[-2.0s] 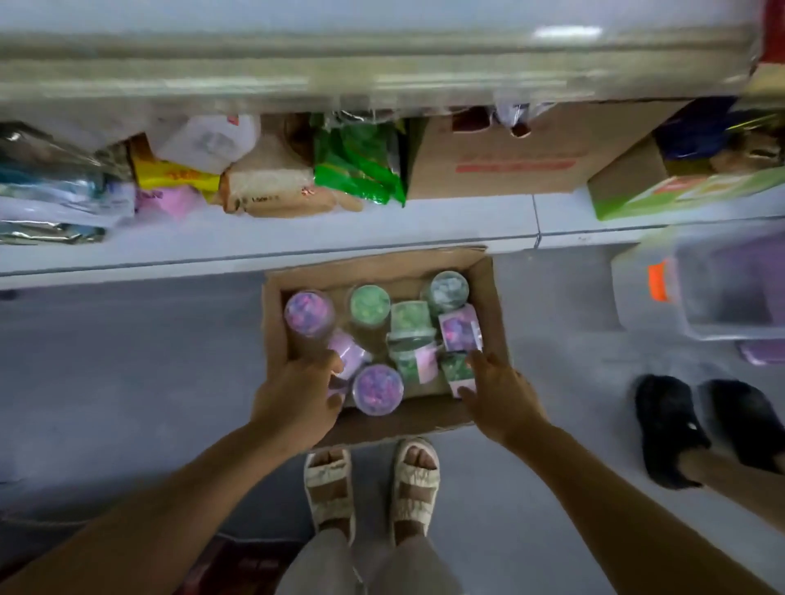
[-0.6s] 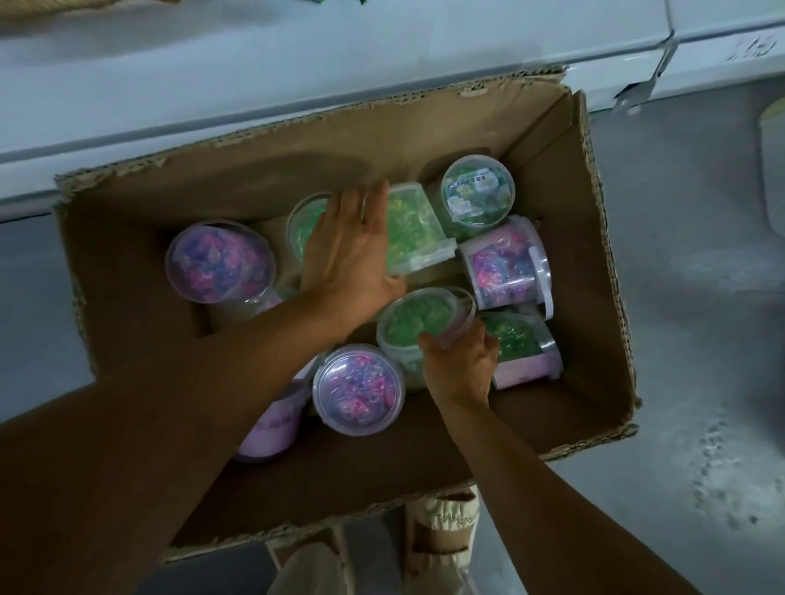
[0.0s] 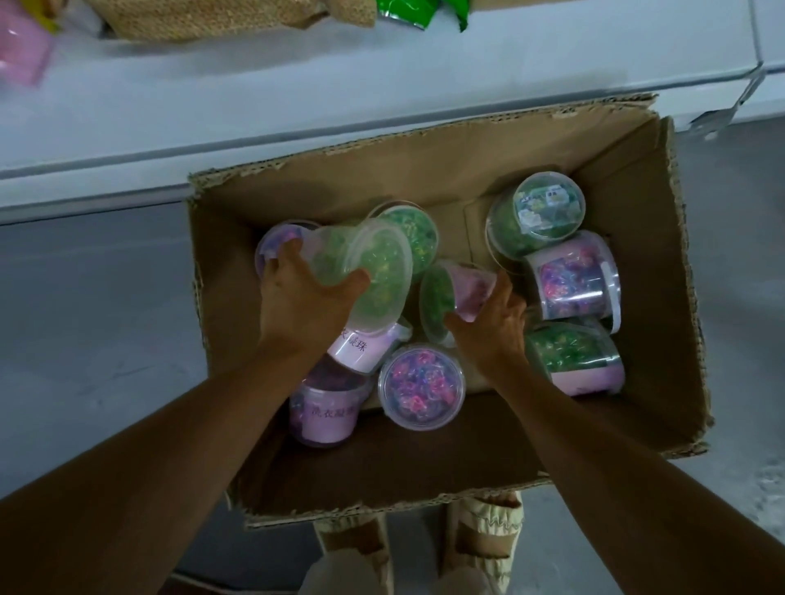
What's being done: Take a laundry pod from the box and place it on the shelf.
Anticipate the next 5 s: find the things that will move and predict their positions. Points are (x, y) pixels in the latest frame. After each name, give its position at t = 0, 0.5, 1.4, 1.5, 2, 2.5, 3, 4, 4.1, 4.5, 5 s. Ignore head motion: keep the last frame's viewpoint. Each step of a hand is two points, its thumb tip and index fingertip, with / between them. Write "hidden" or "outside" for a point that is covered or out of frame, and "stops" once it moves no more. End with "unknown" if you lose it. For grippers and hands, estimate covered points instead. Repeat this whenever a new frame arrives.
green laundry pod tub: (362, 270) (365, 251) hidden hidden hidden hidden hidden hidden hidden hidden hidden
green laundry pod tub: (456, 302) (522, 271) hidden hidden hidden hidden hidden hidden hidden hidden hidden
left hand: (365, 267)/(297, 234) (347, 242)/(287, 212) unknown
right hand: (446, 314)/(502, 270) (533, 267)/(563, 245) unknown

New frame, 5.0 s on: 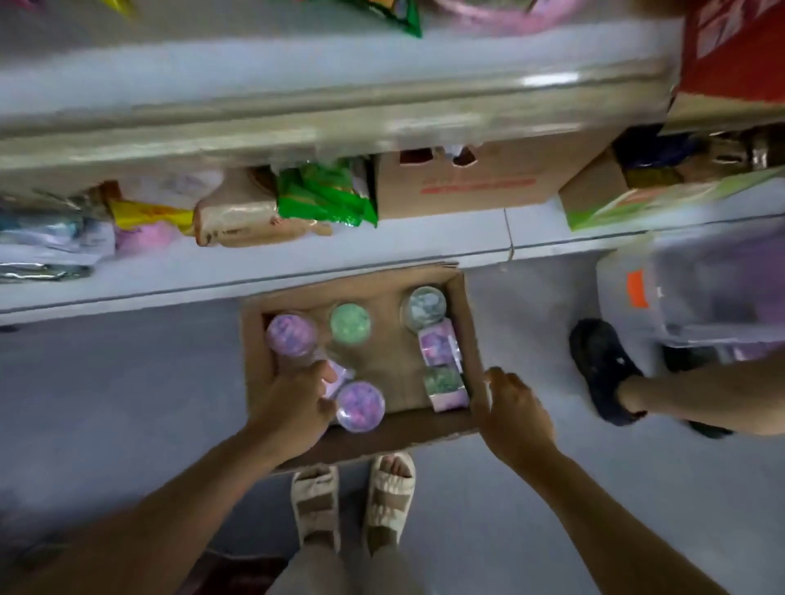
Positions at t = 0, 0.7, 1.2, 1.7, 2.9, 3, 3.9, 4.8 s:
purple laundry pod tub: (439, 345) (435, 343) (389, 357) (344, 350) (311, 357) (303, 352) hidden hidden
purple laundry pod tub: (359, 406) (359, 406) (359, 406) (359, 406) (366, 394) (366, 384) hidden hidden
left hand: (334, 394)/(335, 378) (354, 376)/(354, 364) (369, 364)/(361, 359) (333, 345)/(329, 354) (299, 356)/(297, 361) (289, 351)/(289, 354) unknown
right hand: (475, 389)/(486, 369) (439, 353)/(459, 339) (406, 366)/(408, 358) (399, 362)/(398, 340) (373, 386)/(385, 375) (375, 377)/(386, 369) unknown

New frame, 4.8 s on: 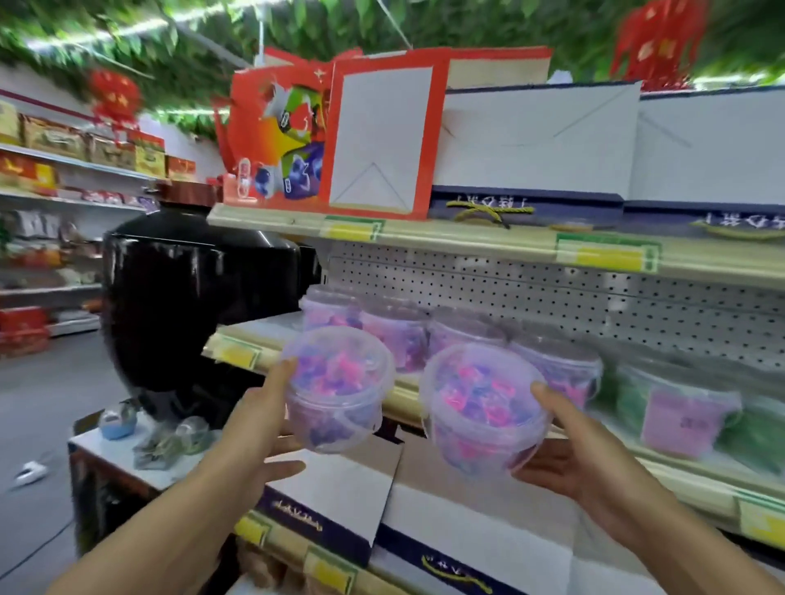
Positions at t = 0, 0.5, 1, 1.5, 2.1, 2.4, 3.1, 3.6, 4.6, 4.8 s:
purple laundry pod tub: (337, 386) (279, 314) (321, 274) stops
purple laundry pod tub: (483, 407) (401, 327) (392, 281) stops
left hand: (294, 355)/(306, 385) (251, 284)/(263, 310) (289, 237)/(302, 273) (331, 291)/(306, 277) (340, 325)/(309, 292) (329, 321)/(298, 291) (365, 358)/(367, 319) (438, 467)/(444, 448) outside outside
right hand: (525, 390)/(505, 416) (433, 310)/(420, 328) (408, 257)/(411, 277) (392, 301)/(426, 286) (406, 362)/(416, 329) (396, 357)/(406, 328) (439, 356)/(448, 318) (480, 495)/(485, 461) outside outside

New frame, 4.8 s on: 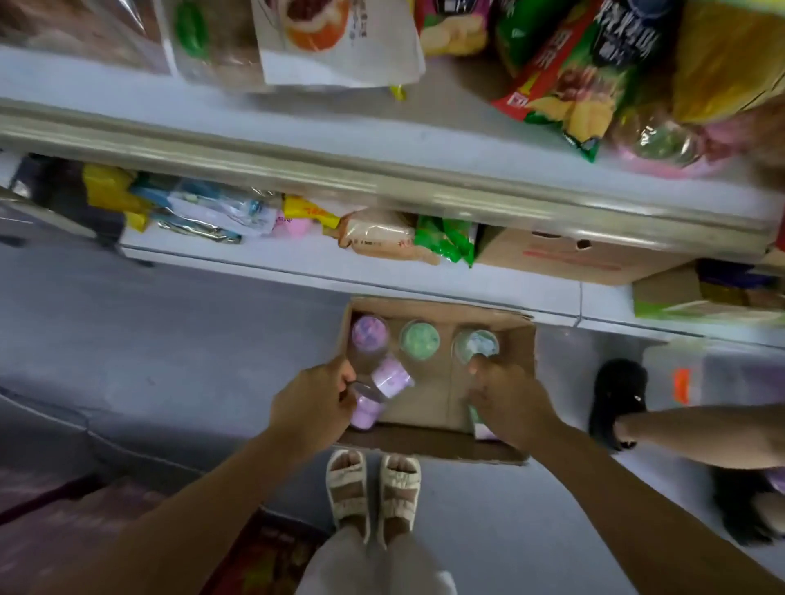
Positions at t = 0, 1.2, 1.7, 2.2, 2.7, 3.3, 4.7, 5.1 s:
purple laundry pod tub: (364, 410) (368, 407) (377, 381) (379, 375) (360, 323) hidden hidden hidden
green laundry pod tub: (391, 377) (387, 376) (415, 378) (427, 371) (475, 313) hidden hidden hidden
left hand: (351, 390)/(354, 376) (365, 392)/(354, 398) (376, 380)/(355, 377) (377, 369)/(359, 362) (341, 320)/(320, 313) unknown
right hand: (470, 381)/(468, 366) (403, 379)/(401, 383) (421, 380)/(433, 380) (435, 369)/(449, 362) (495, 307)/(506, 297) unknown

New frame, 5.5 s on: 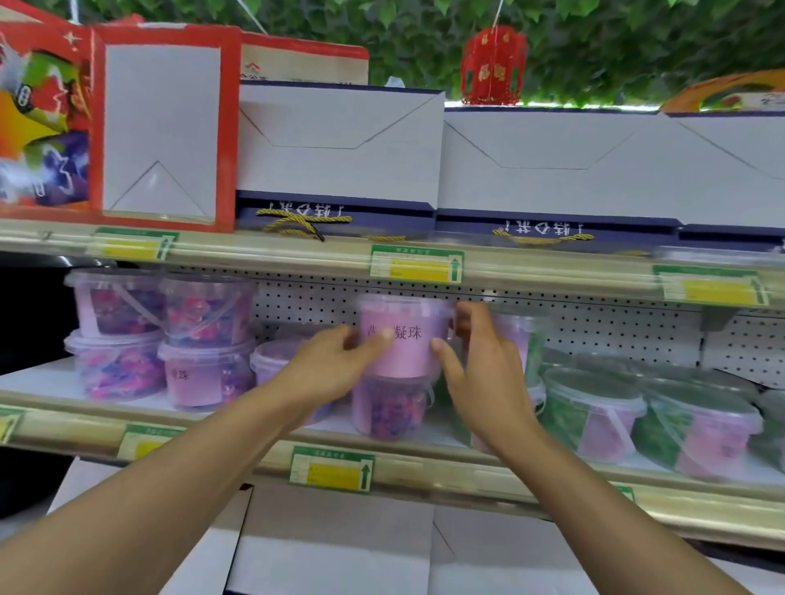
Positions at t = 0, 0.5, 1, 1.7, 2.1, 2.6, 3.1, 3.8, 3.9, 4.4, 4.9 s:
left hand: (391, 324)/(380, 339) (356, 378)/(359, 339) outside/(392, 593) outside outside outside outside outside outside outside outside
right hand: (431, 336)/(452, 300) (423, 380)/(430, 310) outside/(429, 585) outside outside outside outside outside outside outside outside

